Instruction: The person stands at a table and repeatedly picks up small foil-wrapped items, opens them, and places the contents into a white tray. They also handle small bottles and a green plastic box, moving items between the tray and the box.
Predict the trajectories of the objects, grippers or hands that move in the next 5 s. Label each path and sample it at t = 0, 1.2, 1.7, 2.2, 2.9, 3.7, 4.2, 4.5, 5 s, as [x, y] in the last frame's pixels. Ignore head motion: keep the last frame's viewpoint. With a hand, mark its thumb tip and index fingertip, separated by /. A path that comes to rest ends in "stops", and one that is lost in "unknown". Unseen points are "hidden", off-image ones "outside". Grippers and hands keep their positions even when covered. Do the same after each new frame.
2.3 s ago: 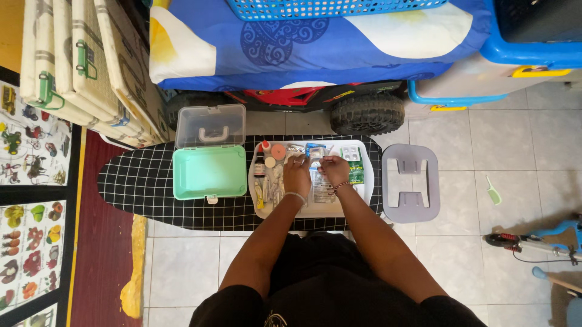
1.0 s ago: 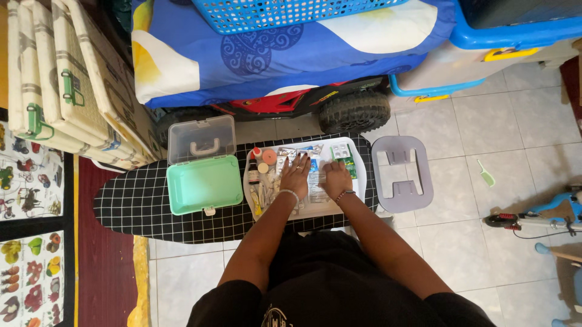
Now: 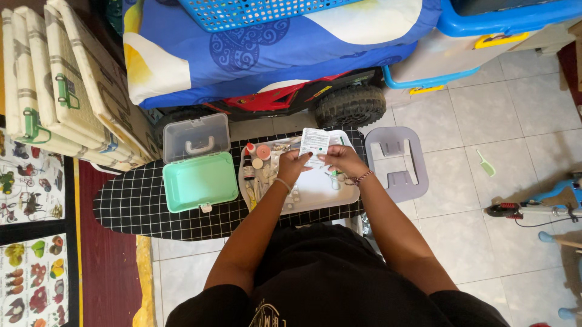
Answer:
white printed medicine strip: [315, 143] [309, 154] [309, 185] [306, 175] [301, 164] [299, 178] [301, 179] stops
left hand: [310, 155]/[312, 154] [301, 153]/[302, 155] [304, 185]/[300, 186] [297, 171]/[302, 168] [296, 169]/[294, 159] [295, 171]/[295, 169] [296, 190]/[298, 184] [307, 178]/[309, 171] [328, 152]/[332, 141]
right hand: [321, 158]/[321, 156] [319, 152]/[318, 155] [319, 186]/[321, 188] [319, 173]/[312, 170] [314, 160]/[314, 155] [311, 190]/[308, 191] [307, 193]/[302, 185] [327, 176]/[324, 164] [339, 157]/[340, 140]

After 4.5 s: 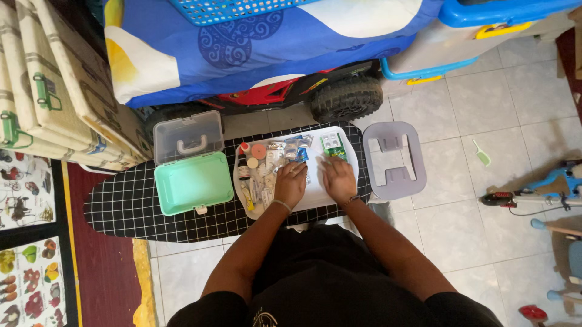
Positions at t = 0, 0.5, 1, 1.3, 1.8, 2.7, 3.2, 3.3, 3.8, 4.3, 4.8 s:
small silver blister pack: [331, 142] [332, 138] [334, 133] [336, 131] [302, 173] [302, 171] [311, 173] [311, 173] [311, 173] [311, 173] hidden
green and silver foil strip: [337, 153] [337, 153] [337, 153] [337, 153] [337, 153] [337, 153] [337, 153] [329, 145] [330, 145] [335, 140] [309, 166]
left hand: [305, 175]/[306, 168] [325, 148]/[329, 136] [327, 145]/[330, 142] [329, 134]/[333, 126] [277, 171]/[276, 172] [295, 188]/[297, 172] [292, 183]/[296, 174] [292, 184]/[299, 171] [300, 184]/[308, 168] [315, 151]/[317, 138] [306, 178]/[302, 156]
right hand: [325, 173]/[321, 161] [337, 152]/[338, 134] [339, 148]/[337, 137] [336, 138]/[335, 132] [310, 172]/[315, 171] [311, 162]/[314, 160] [327, 161]/[330, 153] [328, 158]/[335, 146] [326, 158]/[337, 142] [342, 141]/[333, 139] [315, 167]/[315, 166]

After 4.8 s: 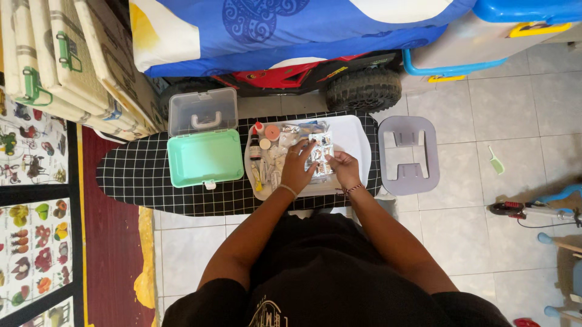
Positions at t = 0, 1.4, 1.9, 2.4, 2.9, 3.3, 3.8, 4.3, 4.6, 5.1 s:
green and silver foil strip: [321, 153] [315, 167] [306, 161] stops
dark dropper bottle with red tip: [255, 149] [255, 149] [255, 149] [255, 149] [255, 149] [255, 149] [255, 149] [251, 143] [245, 146] [194, 152]
left hand: [317, 165]/[315, 143] [311, 182]/[309, 157] [305, 177]/[304, 157] [274, 175]/[260, 157] [231, 174]/[223, 162] [219, 179]/[226, 171] [227, 166]/[228, 166] [244, 160]/[241, 139] [243, 158]/[239, 136] [195, 167]/[187, 146]
right hand: [326, 156]/[326, 155] [318, 174]/[319, 160] [319, 170]/[322, 157] [298, 157]/[304, 136] [250, 153]/[256, 129] [234, 154]/[239, 137] [249, 149]/[251, 139] [251, 156]/[244, 137] [246, 154]/[238, 136] [195, 165]/[187, 142]

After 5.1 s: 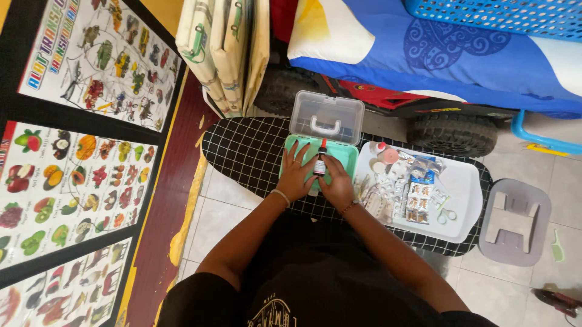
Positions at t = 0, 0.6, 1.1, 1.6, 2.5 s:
dark dropper bottle with red tip: [320, 163] [290, 160] [288, 162] [293, 161] [293, 161]
small white bottle with red cap: [381, 148] [381, 148] [381, 148] [381, 148] [363, 143]
left hand: [315, 178]/[318, 157] [284, 174]/[286, 157] [285, 177]/[289, 158] [351, 169]/[357, 147] [363, 146]/[364, 126]
right hand: [319, 178]/[323, 155] [289, 172]/[291, 154] [292, 178]/[296, 155] [371, 176]/[381, 167] [360, 151]/[368, 136]

